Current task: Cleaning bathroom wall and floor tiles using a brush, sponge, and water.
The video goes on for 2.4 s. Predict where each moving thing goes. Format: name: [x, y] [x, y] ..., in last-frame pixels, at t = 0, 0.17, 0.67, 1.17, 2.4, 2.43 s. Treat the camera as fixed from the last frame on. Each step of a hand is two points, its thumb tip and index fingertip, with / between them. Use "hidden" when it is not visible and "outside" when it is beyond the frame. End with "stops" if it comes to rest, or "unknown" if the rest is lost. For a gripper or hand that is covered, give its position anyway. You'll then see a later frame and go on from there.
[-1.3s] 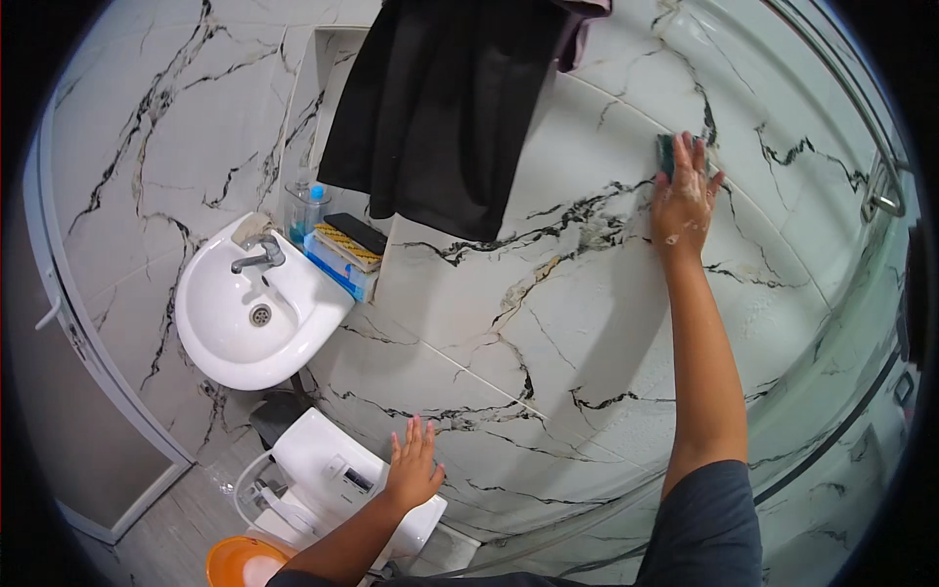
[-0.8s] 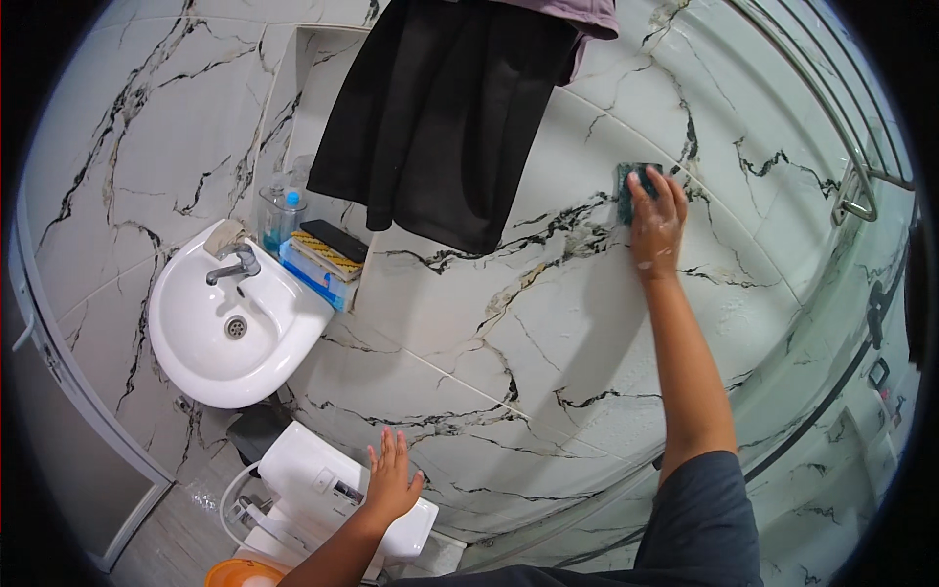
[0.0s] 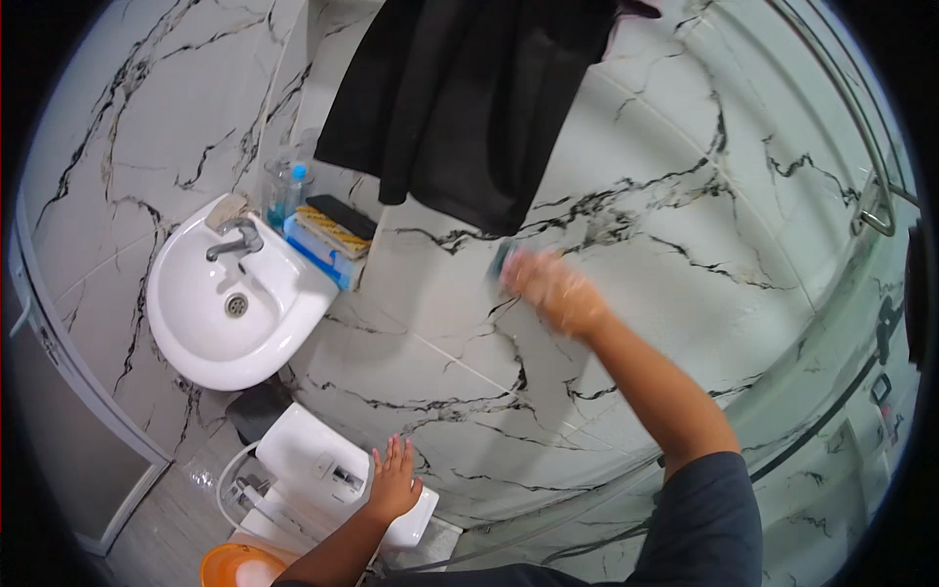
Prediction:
green scrub sponge: [511, 264] [599, 135] [521, 157] [456, 180] [479, 373] [481, 371]
right hand: [545, 277]/[517, 252] [585, 185]/[576, 140] [495, 194]/[491, 169] [451, 222]/[438, 186] [506, 370]/[481, 351] [504, 385]/[476, 370]

